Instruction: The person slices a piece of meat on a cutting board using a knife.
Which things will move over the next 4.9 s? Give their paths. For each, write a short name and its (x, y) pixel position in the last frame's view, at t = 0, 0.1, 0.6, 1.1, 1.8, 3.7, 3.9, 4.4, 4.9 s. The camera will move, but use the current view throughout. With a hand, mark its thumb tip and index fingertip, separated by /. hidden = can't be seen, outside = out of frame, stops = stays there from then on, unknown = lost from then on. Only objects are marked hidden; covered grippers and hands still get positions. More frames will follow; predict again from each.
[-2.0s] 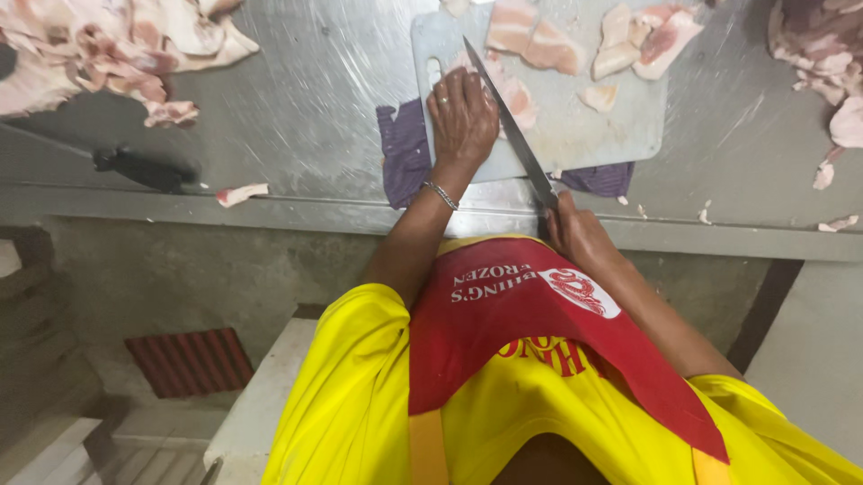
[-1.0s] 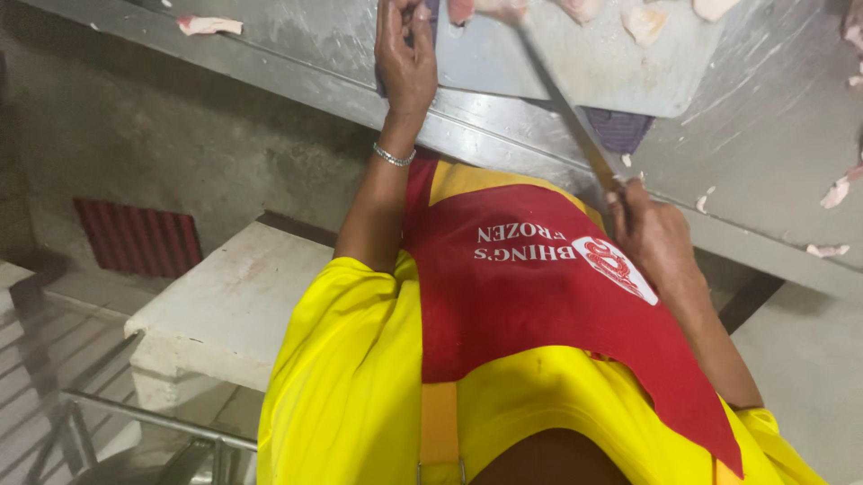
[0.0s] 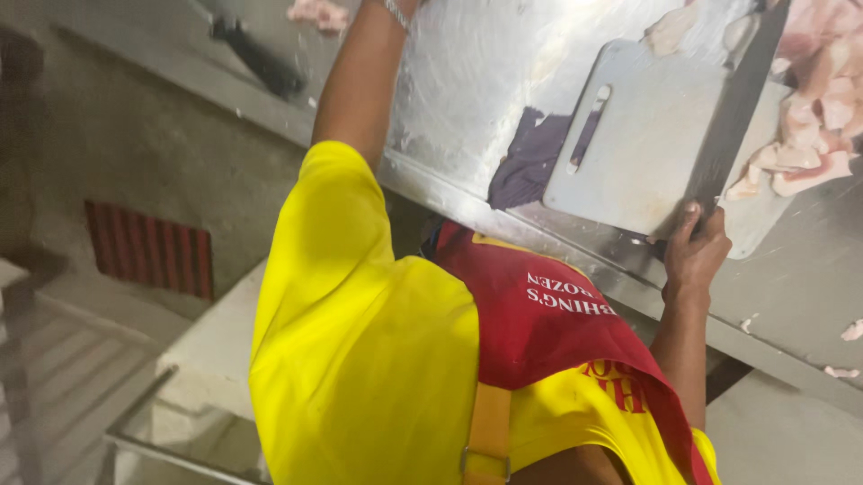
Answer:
long kitchen knife: (728, 119) (727, 125) (726, 130) (721, 187) (706, 232) (724, 248) (711, 260) (652, 262) (724, 242)
long pale strip of meat: hidden hidden hidden (609, 132) (633, 176) (664, 196) (676, 198) (646, 179) (637, 176)
right hand: (695, 206)/(693, 213) (689, 208)/(688, 217) (676, 209)/(680, 226) (690, 229)/(687, 231) (684, 286)/(692, 284) (697, 296)/(692, 305) (690, 319)/(690, 325) (679, 326)/(684, 326) (725, 306)/(726, 317)

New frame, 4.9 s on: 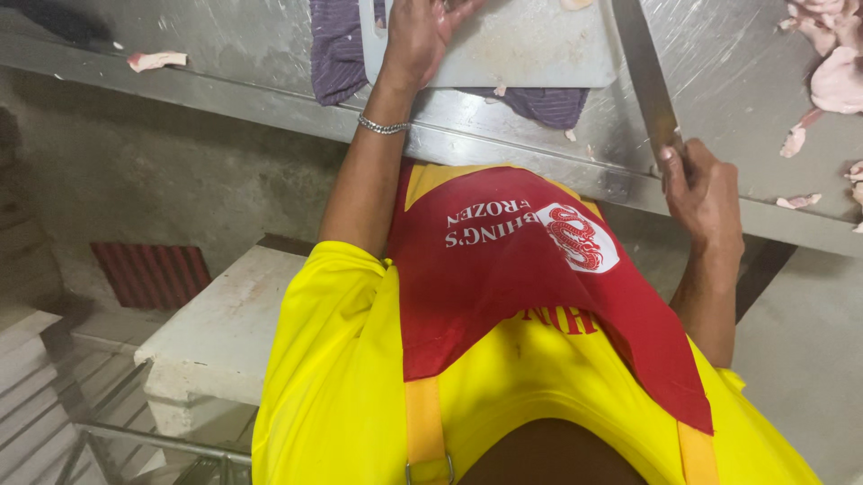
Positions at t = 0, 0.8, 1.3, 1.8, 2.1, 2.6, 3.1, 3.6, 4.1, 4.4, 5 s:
long kitchen knife: (645, 70) (599, 74) (537, 89) (475, 143) (476, 105) (467, 121) (474, 85) (478, 73) (479, 101) (476, 105) hidden
long pale strip of meat: (527, 35) (507, 37) (485, 58) (475, 70) (467, 73) (474, 87) (463, 83) (460, 70) (470, 75) (476, 79) (475, 88)
right hand: (668, 149)/(677, 163) (618, 162)/(620, 169) (576, 157)/(585, 159) (502, 216)/(516, 225) (483, 168)/(498, 173) (458, 189)/(487, 179) (485, 118)/(490, 100) (481, 85)/(483, 80) (486, 152)/(499, 155) (476, 179)/(503, 164) (493, 100)/(494, 85)

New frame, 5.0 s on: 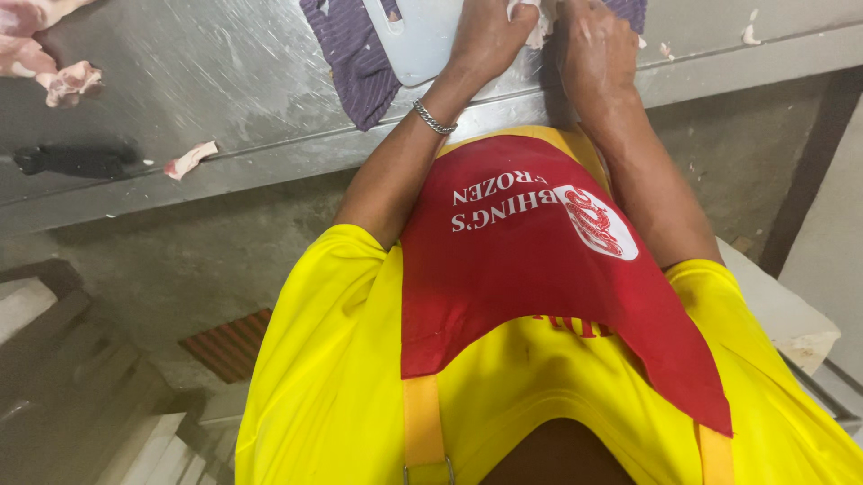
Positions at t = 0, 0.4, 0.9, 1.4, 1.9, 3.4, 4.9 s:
long kitchen knife: hidden hidden hidden hidden (552, 28) (591, 60) (526, 75)
long pale strip of meat: (535, 19) (544, 22) (624, 2) (611, 18) (530, 38) hidden (477, 52)
left hand: (526, 12)/(520, 3) outside (641, 15)/outside (628, 41)/(628, 0) (539, 8)/(523, 15) (491, 8)/(476, 17) (454, 67)/(456, 51)
right hand: (574, 28)/(572, 10) (603, 6)/outside (582, 37)/(595, 3) (589, 35)/(591, 24) (560, 48)/(569, 40) (605, 120)/(625, 110) (578, 138)/(596, 138)

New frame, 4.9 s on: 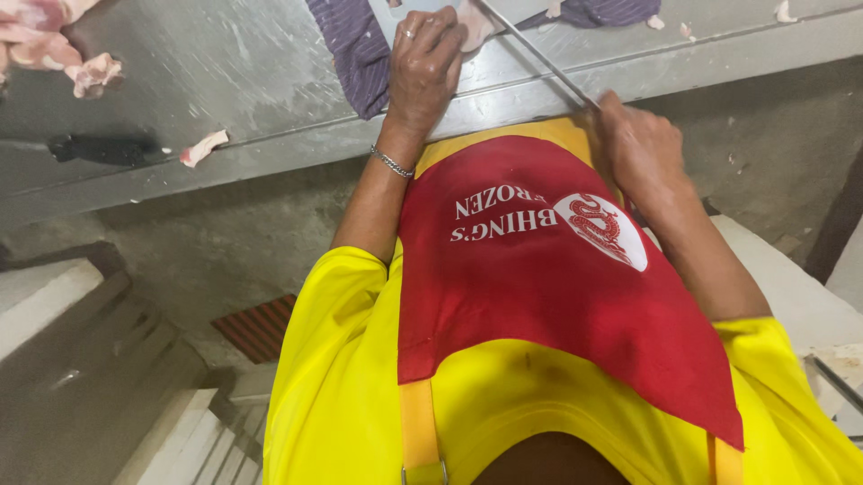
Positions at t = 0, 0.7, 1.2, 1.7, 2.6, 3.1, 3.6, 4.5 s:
long kitchen knife: (533, 51) (743, 61) outside outside (639, 11) outside outside outside
long pale strip of meat: (475, 24) outside outside hidden hidden hidden hidden hidden
folded pink piece of meat: hidden outside outside outside hidden hidden hidden (481, 15)
left hand: (458, 46)/(460, 29) outside outside unknown
right hand: (587, 116)/(607, 115) (680, 157)/(682, 155) (771, 146)/(765, 147) (786, 8)/(790, 5) (713, 98)/(730, 80) outside (659, 62)/(675, 65) (663, 59)/(680, 64)

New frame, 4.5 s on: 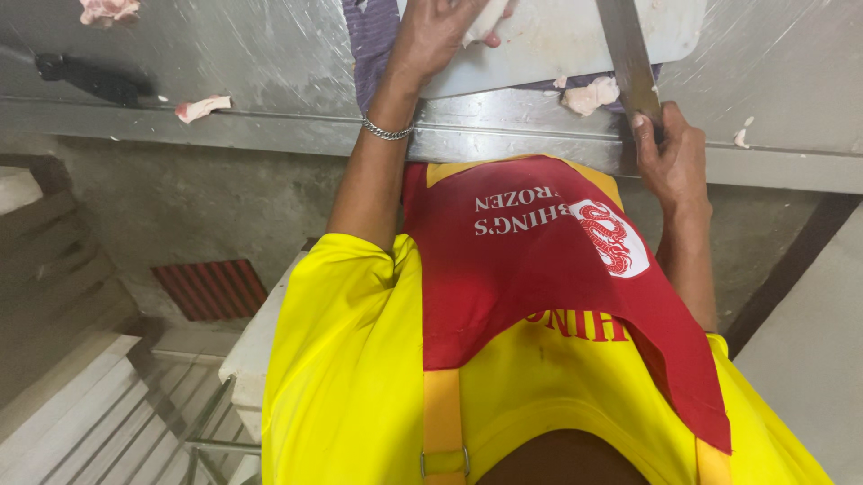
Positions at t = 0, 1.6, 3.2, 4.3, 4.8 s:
long kitchen knife: (623, 40) (627, 44) (607, 75) (772, 16) (764, 26)
small fatty meat chunk: (591, 94) (591, 94) (591, 94) (616, 74) (588, 4)
folded pink piece of meat: (485, 22) (514, 16) hidden hidden hidden
left hand: outside (490, 54)/outside (480, 15)/(457, 20) (613, 89)/(632, 67) (591, 10)/outside
right hand: (640, 116)/(653, 125) (642, 113)/(656, 121) (652, 167)/(671, 162) (781, 59)/(767, 81) (747, 108)/(736, 126)

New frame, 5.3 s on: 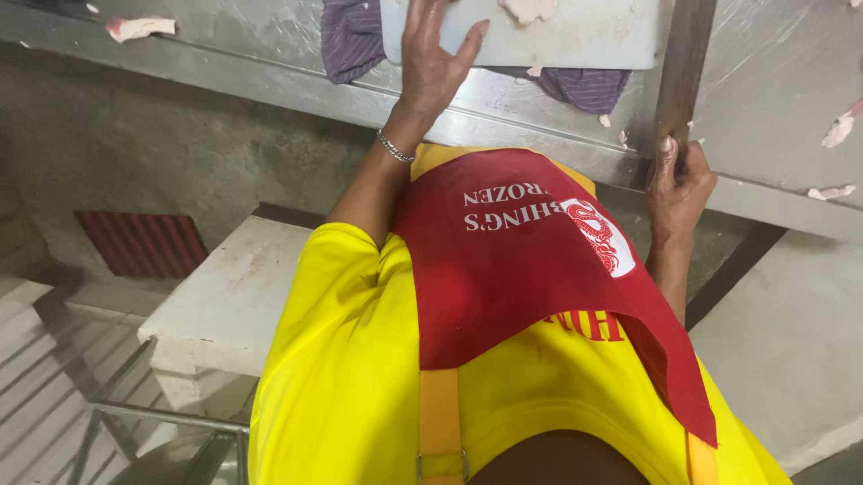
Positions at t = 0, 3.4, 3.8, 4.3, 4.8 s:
long kitchen knife: (685, 61) (534, 65) (544, 72) (528, 39) (531, 51)
left hand: (488, 27)/outside outside outside unknown
right hand: (664, 139)/(659, 161) (495, 122)/(495, 142) (503, 128)/(500, 145) (484, 124)/(480, 137) (504, 136)/(501, 151)

